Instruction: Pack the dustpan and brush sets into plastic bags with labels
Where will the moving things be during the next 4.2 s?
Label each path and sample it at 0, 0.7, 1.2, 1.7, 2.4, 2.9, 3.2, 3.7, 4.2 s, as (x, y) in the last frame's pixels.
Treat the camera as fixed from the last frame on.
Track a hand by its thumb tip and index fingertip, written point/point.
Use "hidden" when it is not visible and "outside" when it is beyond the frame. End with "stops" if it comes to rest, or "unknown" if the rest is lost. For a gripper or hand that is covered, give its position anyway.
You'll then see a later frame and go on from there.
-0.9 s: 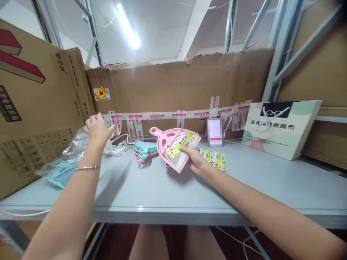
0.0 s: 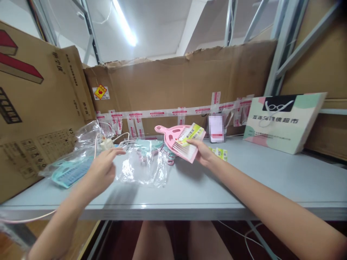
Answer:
pink dustpan and brush set with label: (182, 141) (176, 146) (172, 155) (173, 154) (176, 151) (180, 139) (175, 144) (171, 145) (169, 149)
clear plastic bag: (143, 164) (142, 155) (151, 142) (159, 141) (165, 140) (171, 130) (168, 133) (168, 135) (167, 143)
left hand: (121, 163)/(130, 157) (143, 141)/(144, 141) (159, 145)/(160, 146) (171, 146)/(172, 148) (169, 151)/(173, 150) (162, 141)/(153, 136) (174, 155)/(171, 146) (167, 155)/(164, 144) (161, 148)/(161, 150)
right hand: (186, 141)/(184, 137) (182, 145)/(179, 140) (173, 155)/(170, 150) (173, 155)/(170, 147) (174, 154)/(173, 144) (181, 146)/(182, 138) (179, 146)/(180, 141) (185, 142)/(188, 141) (182, 146)/(180, 145)

